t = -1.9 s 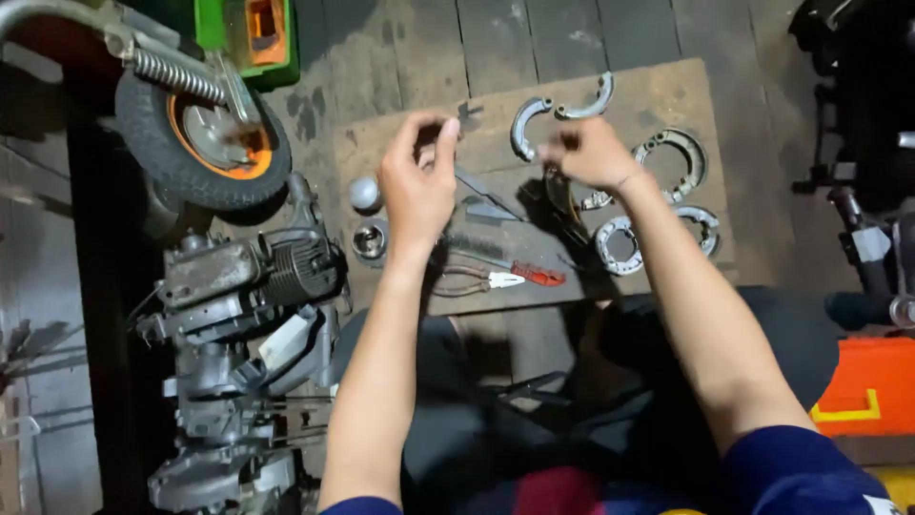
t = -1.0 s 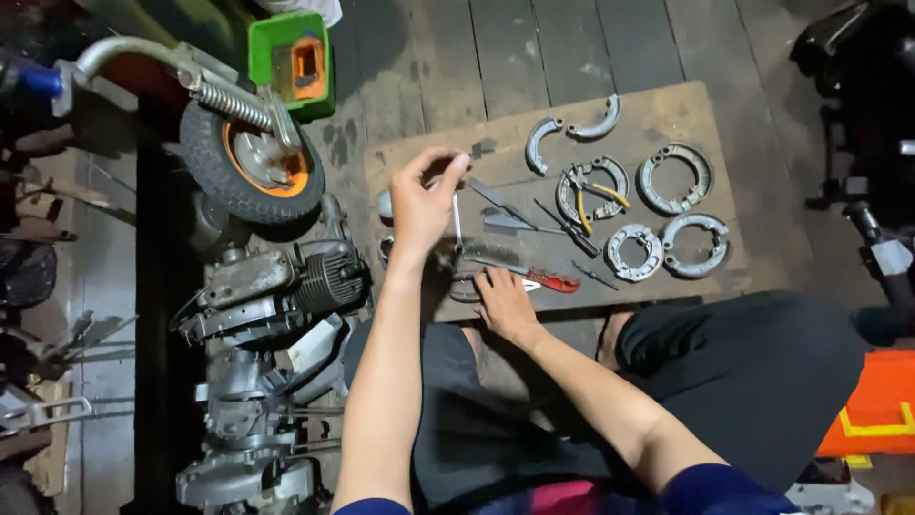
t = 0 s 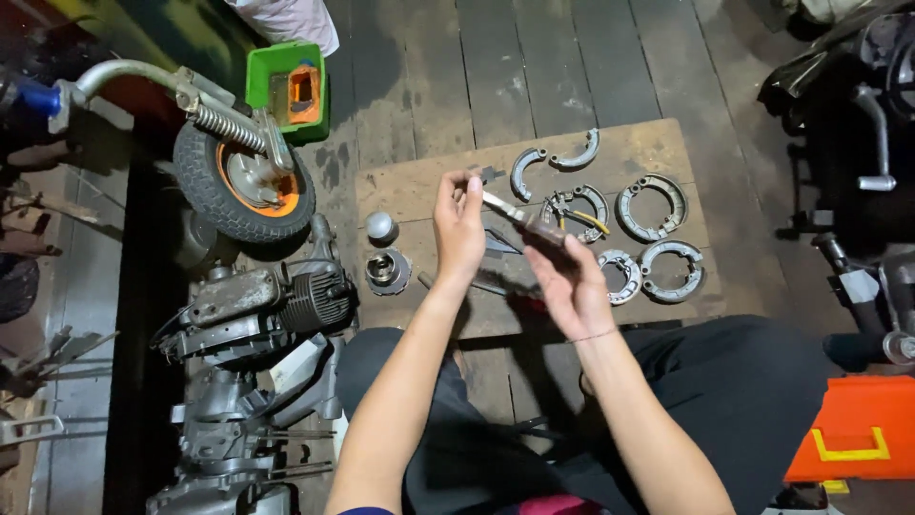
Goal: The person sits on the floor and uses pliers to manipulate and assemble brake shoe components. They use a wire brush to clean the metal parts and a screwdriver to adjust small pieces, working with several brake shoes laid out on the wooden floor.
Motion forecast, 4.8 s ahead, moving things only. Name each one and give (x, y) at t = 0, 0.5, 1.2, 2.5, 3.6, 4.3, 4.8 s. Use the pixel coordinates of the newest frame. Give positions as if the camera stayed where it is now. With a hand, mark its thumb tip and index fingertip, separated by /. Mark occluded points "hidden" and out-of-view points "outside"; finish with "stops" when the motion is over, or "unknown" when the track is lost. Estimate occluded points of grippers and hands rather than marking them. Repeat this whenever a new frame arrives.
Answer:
brown-handled combination pliers: (532, 226) (499, 272) (545, 238) (491, 265) (490, 283) (484, 244) (477, 194)
small metal spring clip: hidden hidden hidden (496, 202) (526, 178) (513, 153) (465, 145)
left hand: (475, 176)/(477, 177) (453, 179)/(460, 179) (483, 183)/(489, 181) (495, 204)/(500, 206) (563, 224)/(574, 245) (551, 228)/(562, 242) (516, 217)/(508, 235)
right hand: (569, 235)/(555, 231) (502, 312)/(499, 314) (556, 272)/(563, 291) (543, 274)/(574, 296) (544, 303)/(533, 288) (503, 307)/(537, 276) (570, 240)/(588, 229)

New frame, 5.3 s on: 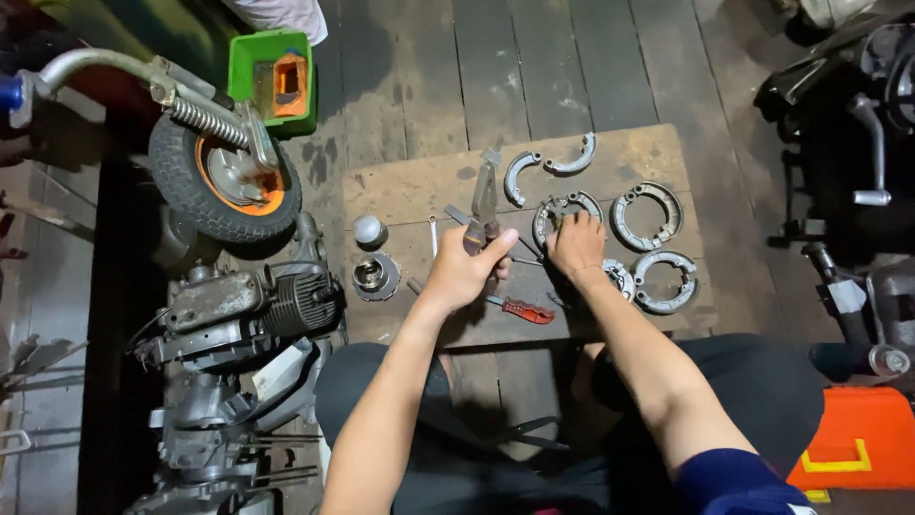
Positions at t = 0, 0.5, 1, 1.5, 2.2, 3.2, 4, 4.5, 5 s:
brown-handled combination pliers: (483, 217) (498, 266) (501, 297) (500, 302) (501, 300) (500, 292) (503, 292) (523, 289) (515, 281)
yellow-handled needle-nose pliers: (563, 220) (590, 198) hidden (526, 359) (548, 316) (565, 288) (568, 296) (571, 261) (524, 234)
small metal spring clip: (492, 156) (537, 186) (552, 212) (555, 219) (557, 219) (555, 216) (556, 219) (557, 210) (535, 191)
left hand: (512, 233)/(505, 255) (521, 288)/(508, 307) (521, 319)/(504, 339) (519, 326)/(502, 345) (522, 324)/(505, 341) (525, 313)/(510, 331) (528, 314)/(509, 333) (552, 300)/(538, 322) (550, 280)/(539, 310)
right hand: (556, 234)/(567, 227) (595, 169)/(621, 178) (576, 226)/(607, 234) (597, 221)/(623, 229) (627, 210)/(644, 221) (649, 183)/(651, 189) (647, 173)/(652, 184) (640, 147)/(677, 186) (612, 140)/(637, 176)

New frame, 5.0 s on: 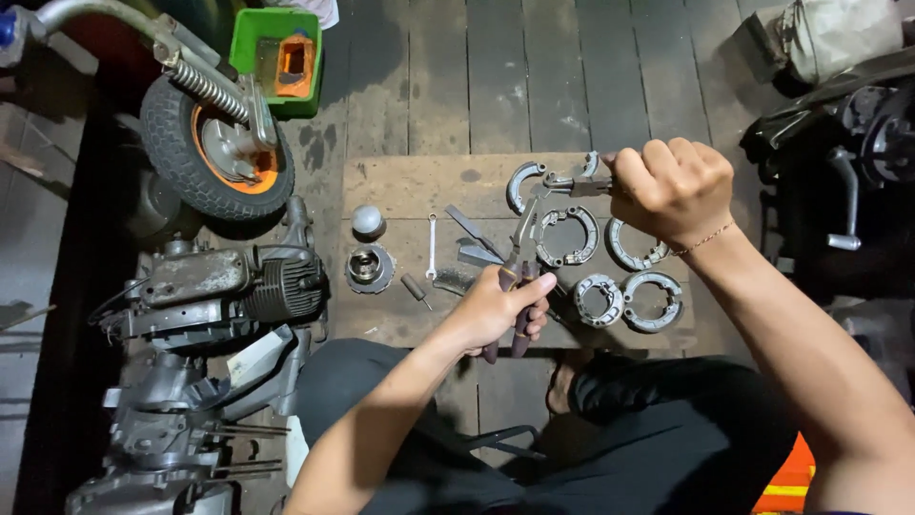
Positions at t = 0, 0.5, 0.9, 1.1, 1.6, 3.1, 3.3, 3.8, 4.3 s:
brown-handled combination pliers: (516, 275) (513, 274) (515, 270) (519, 267) (518, 267) (513, 261) (515, 261) (520, 257) (483, 245)
yellow-handled needle-nose pliers: (602, 186) (592, 195) (583, 208) (580, 216) (572, 235) (559, 260) (560, 260) (577, 242) (598, 233)
small metal spring clip: (545, 187) (539, 189) (540, 186) (543, 191) (548, 200) (554, 212) (555, 212) (552, 204) (581, 179)
left hand: (550, 276)/(537, 305) (548, 278)/(536, 307) (547, 276)/(532, 306) (552, 278)/(531, 308) (558, 278)/(522, 298) (557, 264)/(515, 276) (557, 263)/(512, 277) (556, 260)/(522, 292) (523, 239)/(520, 257)
right hand: (625, 146)/(645, 182) (605, 177)/(621, 191) (572, 212)/(605, 212) (575, 226)/(595, 223) (563, 246)/(574, 243) (530, 257)/(544, 285) (535, 256)/(547, 286) (568, 247)/(580, 254) (566, 246)/(590, 274)

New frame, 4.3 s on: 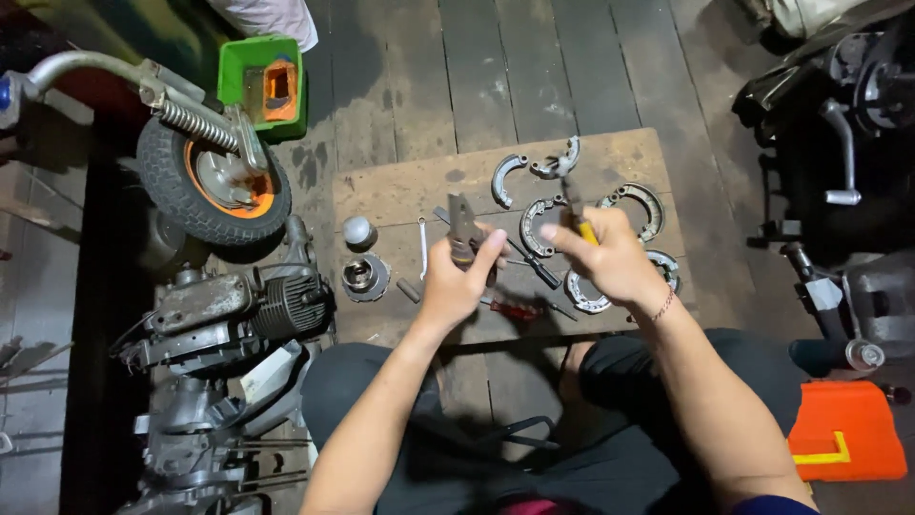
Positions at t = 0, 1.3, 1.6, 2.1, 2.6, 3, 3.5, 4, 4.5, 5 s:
brown-handled combination pliers: (465, 243) (444, 253) (436, 248) (446, 247) (454, 250) (456, 250) (477, 251) (489, 269) (509, 282) (512, 281)
yellow-handled needle-nose pliers: (579, 217) (558, 284) (582, 273) (566, 263) (568, 261) (567, 261) (548, 256) (565, 231) stops
small metal spring clip: (555, 164) (506, 252) (499, 238) (500, 235) (501, 236) (503, 236) (511, 212) (517, 191) stops
left hand: (503, 233)/(503, 251) (501, 258)/(501, 239) (485, 244)/(491, 227) (492, 244)/(495, 229) (499, 244)/(501, 233) (501, 243)/(501, 231) (499, 229)/(488, 223) (510, 242)/(521, 266) (522, 256)/(549, 289) (530, 257)/(558, 282)
right hand: (549, 234)/(575, 260) (556, 301)/(579, 323) (561, 283)/(567, 290) (559, 262)/(579, 247) (561, 265)/(585, 255) (561, 270)/(589, 263) (541, 245)/(573, 262) (560, 231)/(585, 245) (560, 231)/(579, 239) (556, 235)/(576, 244)

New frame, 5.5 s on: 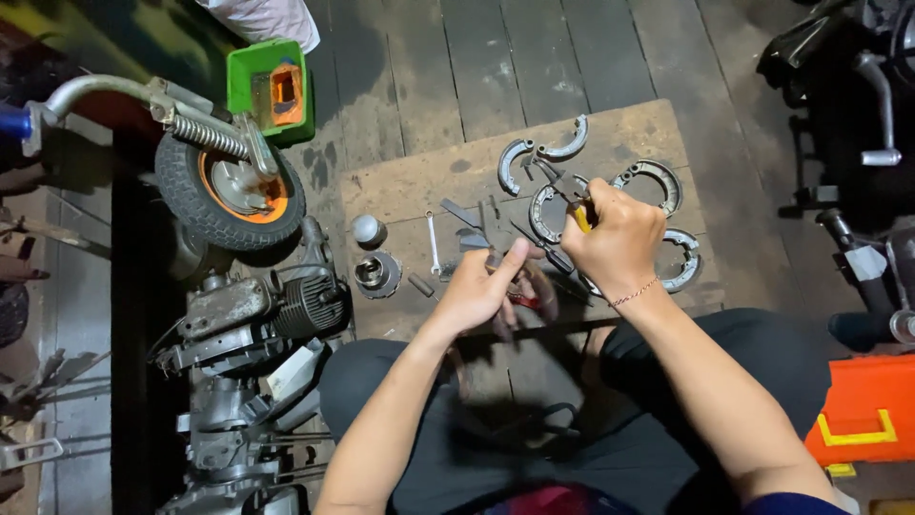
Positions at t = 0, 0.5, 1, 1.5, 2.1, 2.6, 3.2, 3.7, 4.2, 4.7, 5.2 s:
brown-handled combination pliers: (503, 269) (517, 270) (511, 268) (507, 263) (513, 270) (514, 272) (502, 268) (502, 268) (499, 263) (449, 298) (436, 274)
yellow-handled needle-nose pliers: (578, 205) (566, 214) (559, 218) (558, 219) (561, 215) (559, 218) (549, 226) (545, 229) (542, 223) (536, 225) (496, 278)
small metal spring clip: (529, 166) (518, 182) (509, 187) (509, 183) (514, 181) (511, 185) (503, 184) (503, 180) (502, 179) (511, 191) (461, 261)
left hand: (526, 240)/(539, 274) (539, 247)/(530, 296) (537, 238)/(526, 287) (526, 230)/(536, 264) (530, 240)/(553, 273) (532, 239)/(559, 263) (524, 236)/(532, 278) (527, 230)/(533, 277) (520, 226)/(527, 265) (474, 281)/(466, 301) (462, 265)/(452, 257)
right hand: (581, 211)/(590, 220) (568, 220)/(582, 228) (563, 226)/(575, 235) (563, 224)/(573, 232) (561, 226)/(580, 231) (561, 227)/(580, 232) (555, 231)/(566, 242) (551, 236)/(562, 241) (550, 227)/(559, 230) (535, 238)/(543, 244) (492, 296)/(506, 300)

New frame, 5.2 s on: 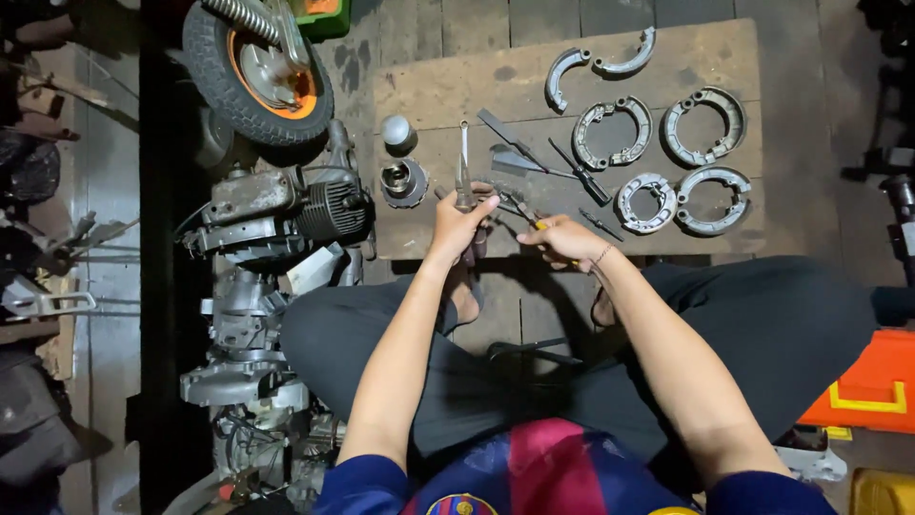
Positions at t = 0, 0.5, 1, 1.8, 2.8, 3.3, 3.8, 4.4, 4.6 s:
brown-handled combination pliers: (469, 207) (484, 207) (502, 196) (485, 204) (453, 219) stops
yellow-handled needle-nose pliers: (532, 219) (533, 222) (533, 227) (538, 232) (541, 232) (555, 224) (585, 184) stops
small metal spring clip: (496, 196) (499, 196) (505, 203) hidden (513, 210) hidden hidden hidden hidden
left hand: (496, 200)/(486, 191) (498, 194)/(494, 194) (496, 209)/(496, 196) (492, 209)/(467, 203) (513, 196)/(508, 192) (481, 183)/(477, 180) (470, 182)/(471, 174) (460, 178)/(455, 183) (452, 187)/(448, 190)
right hand: (524, 238)/(539, 245) (523, 240)/(537, 247) (525, 246)/(534, 254) (533, 249)/(538, 252) (535, 251)/(548, 261) (547, 230)/(561, 236) (566, 196)/(583, 178) (443, 252)/(456, 270) (451, 246)/(461, 264)

